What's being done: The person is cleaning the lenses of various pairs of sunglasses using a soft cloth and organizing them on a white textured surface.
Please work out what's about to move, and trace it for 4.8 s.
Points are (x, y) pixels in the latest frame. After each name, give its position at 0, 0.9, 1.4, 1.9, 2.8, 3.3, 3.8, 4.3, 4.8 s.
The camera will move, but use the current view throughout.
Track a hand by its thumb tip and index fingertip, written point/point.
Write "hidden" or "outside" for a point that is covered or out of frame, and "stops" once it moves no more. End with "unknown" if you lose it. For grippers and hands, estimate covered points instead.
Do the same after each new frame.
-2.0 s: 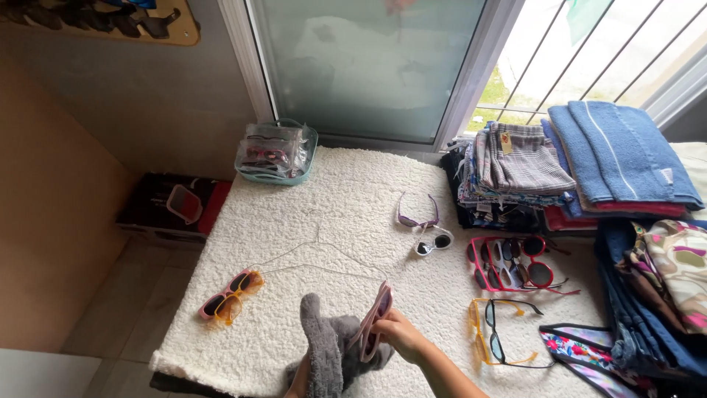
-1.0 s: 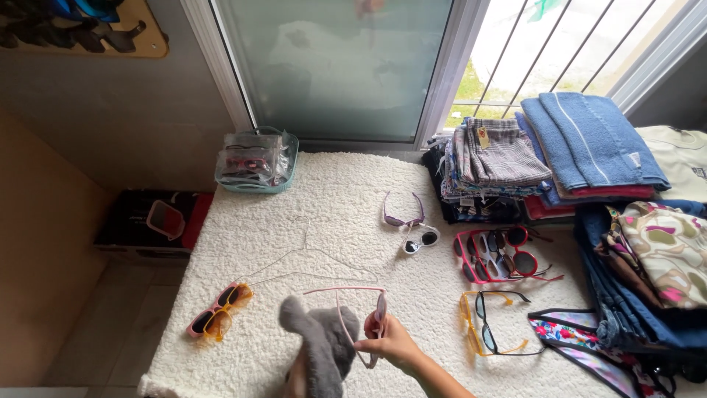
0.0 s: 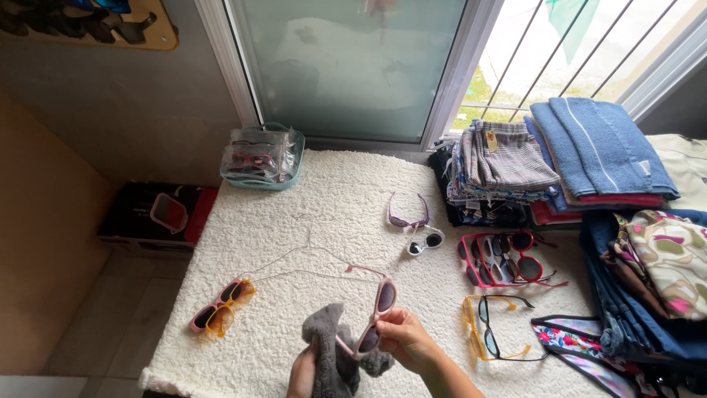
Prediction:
grey fluffy cloth: (334, 354) (358, 342) (357, 348) (353, 345) (351, 347) (355, 356) (355, 355) (351, 347) (356, 356)
left hand: (315, 330)/(343, 326) (369, 358)/(363, 349) (358, 350)/(362, 345) (351, 347)/(356, 351) (345, 348)/(350, 341) (353, 372)/(359, 345) (353, 374)/(359, 339) (348, 355)/(348, 350) (353, 373)/(368, 340)
right hand: (377, 326)/(375, 325) (361, 341)/(362, 340) (360, 355)/(364, 356) (358, 379)/(354, 361) (347, 388)/(344, 351) (358, 385)/(349, 350) (353, 380)/(348, 351) (350, 388)/(342, 354) (357, 380)/(344, 351)

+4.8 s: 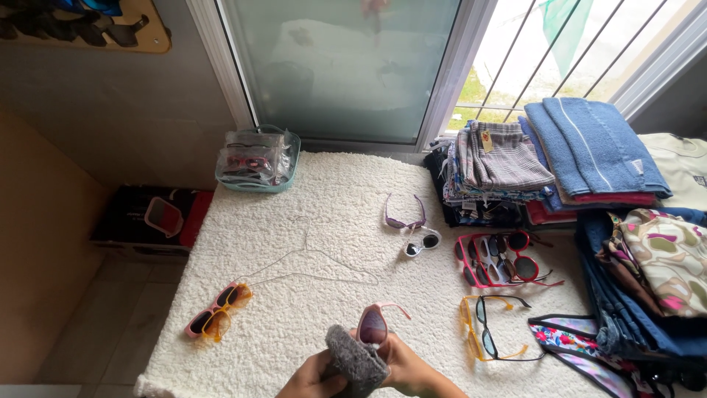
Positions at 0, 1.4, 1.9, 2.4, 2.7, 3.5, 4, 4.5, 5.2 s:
grey fluffy cloth: (355, 360) (334, 323) (348, 346) (337, 344) (336, 347) (348, 347) (343, 350) (337, 355) (313, 332)
pale pink thin-armed sunglasses: (372, 329) (364, 339) (339, 326) (327, 320) (330, 324) (339, 337) (392, 354) (387, 354) (355, 365)
left hand: (352, 377)/(366, 344) (324, 347)/(331, 347) (359, 358)/(358, 343) (346, 349)/(345, 342) (335, 345)/(338, 345) (365, 361)/(371, 348) (329, 357)/(330, 345) (325, 338)/(338, 342) (319, 278)/(359, 338)
right hand: (356, 384)/(343, 355) (347, 391)/(341, 374) outside/(335, 383) (340, 389)/(336, 381) (342, 378)/(344, 388) unknown

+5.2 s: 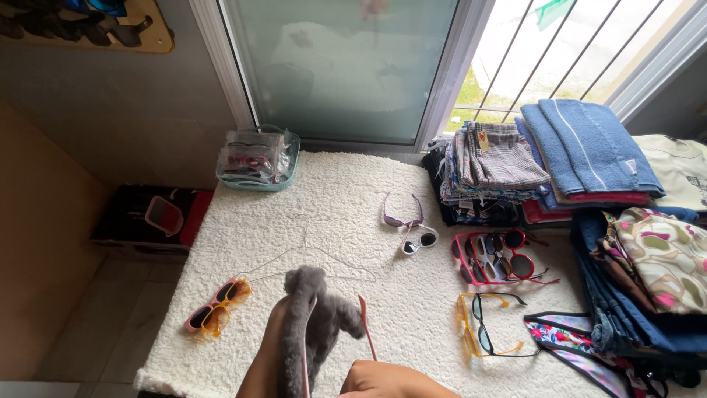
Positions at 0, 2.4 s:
grey fluffy cloth: (313, 321) (332, 352)
pale pink thin-armed sunglasses: (353, 354) (513, 310)
left hand: (318, 269)/(357, 327) (331, 362)/(327, 345)
right hand: outside (513, 283)/(489, 304)

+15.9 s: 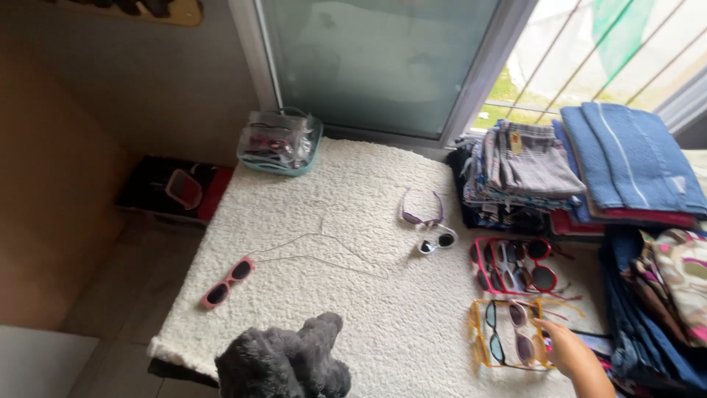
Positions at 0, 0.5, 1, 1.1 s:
grey fluffy cloth: hidden hidden (158, 368) (172, 355)
orange translucent sunglasses: (540, 334) (514, 299) hidden hidden
right hand: (541, 350)/(530, 320) (322, 292)/(316, 275) (262, 275)/(262, 258) (262, 274)/(258, 263)

